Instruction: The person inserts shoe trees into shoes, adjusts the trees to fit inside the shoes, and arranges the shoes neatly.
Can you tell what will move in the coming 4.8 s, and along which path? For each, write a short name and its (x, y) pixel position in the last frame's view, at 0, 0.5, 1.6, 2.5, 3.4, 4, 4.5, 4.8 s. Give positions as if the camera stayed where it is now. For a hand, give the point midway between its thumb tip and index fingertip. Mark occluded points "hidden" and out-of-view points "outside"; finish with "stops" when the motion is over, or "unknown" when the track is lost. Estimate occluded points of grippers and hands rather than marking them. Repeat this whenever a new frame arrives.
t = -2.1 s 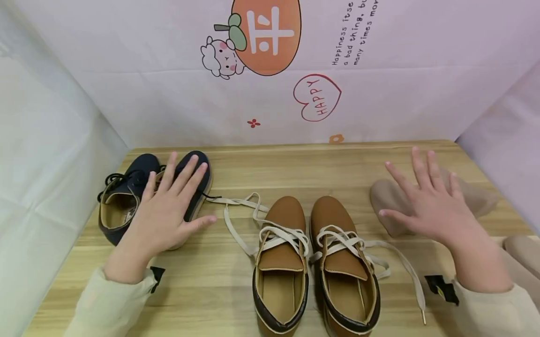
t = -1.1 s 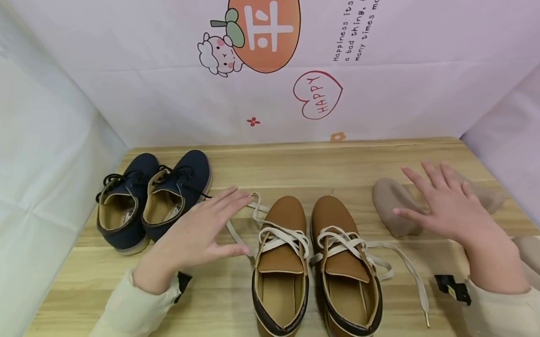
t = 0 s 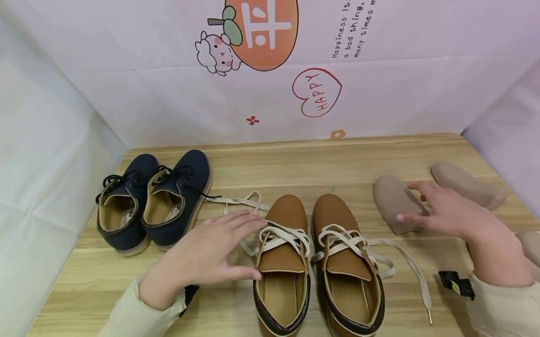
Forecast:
beige shoe tree: (398, 203) (398, 203) (398, 204) (401, 202) (398, 204) (394, 205) (390, 205) (387, 203)

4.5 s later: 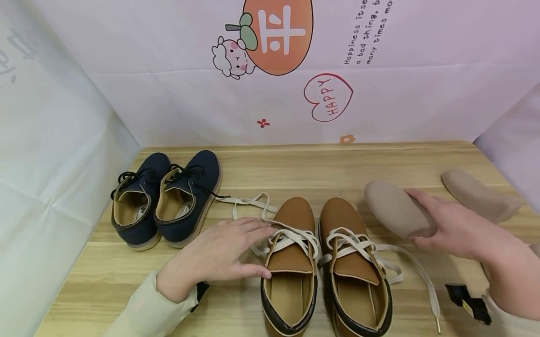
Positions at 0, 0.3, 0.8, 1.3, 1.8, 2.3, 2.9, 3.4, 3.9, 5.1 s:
beige shoe tree: (400, 210) (397, 208) (391, 209) (384, 214) (373, 227) (358, 249) (343, 286) (333, 308) (331, 312) (312, 308)
right hand: (412, 215) (409, 212) (404, 212) (395, 217) (384, 230) (372, 252) (358, 284) (346, 306) (342, 313) (321, 306)

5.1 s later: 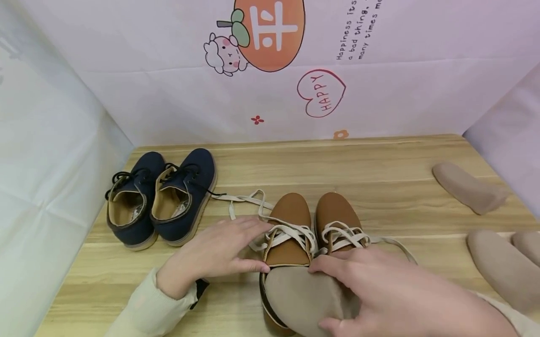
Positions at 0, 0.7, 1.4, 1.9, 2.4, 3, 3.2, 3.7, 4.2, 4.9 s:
beige shoe tree: (308, 301) (298, 299) (290, 298) (288, 292) (287, 292) (288, 288) (288, 288) (287, 285) stops
right hand: (317, 298) (302, 304) (293, 293) (292, 280) (298, 267) (297, 263) (299, 264) (298, 262) stops

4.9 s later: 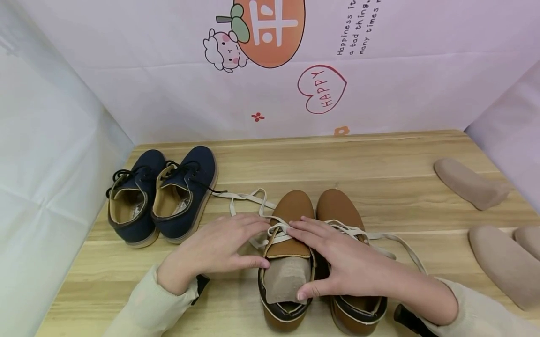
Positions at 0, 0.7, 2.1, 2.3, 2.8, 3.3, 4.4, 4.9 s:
right hand: (296, 259) (295, 258) (292, 252) (291, 252) (292, 250) (293, 249) (295, 244) (296, 244)

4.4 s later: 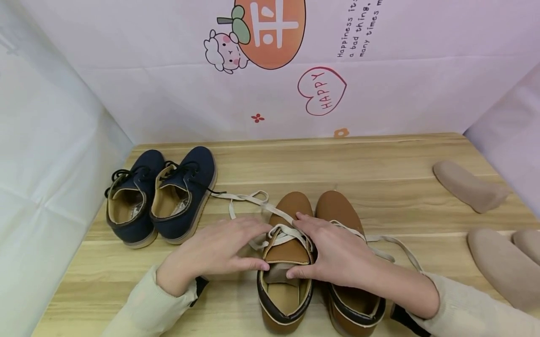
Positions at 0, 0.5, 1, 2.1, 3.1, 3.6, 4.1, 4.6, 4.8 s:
left hand: (277, 246) (277, 246) (277, 246) (273, 243) (291, 253) (305, 257) (315, 265) (327, 274) (331, 277)
right hand: (294, 246) (295, 245) (295, 245) (291, 240) (305, 244) (329, 223) (353, 198) (374, 186) (386, 181)

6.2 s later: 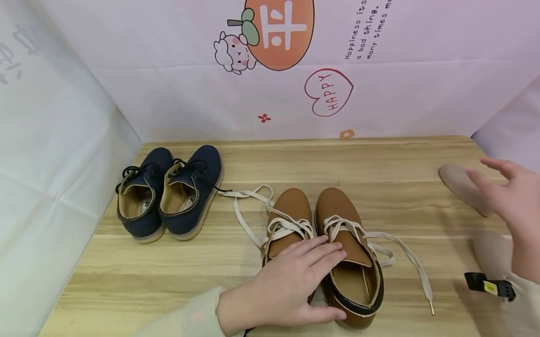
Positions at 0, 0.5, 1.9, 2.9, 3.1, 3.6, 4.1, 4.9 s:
beige shoe tree: (467, 187) (467, 187) hidden (471, 184) (470, 183) (470, 180) (463, 175) (444, 171)
left hand: (350, 282) (347, 283) (342, 261) stops
right hand: (487, 164) (499, 175) unknown

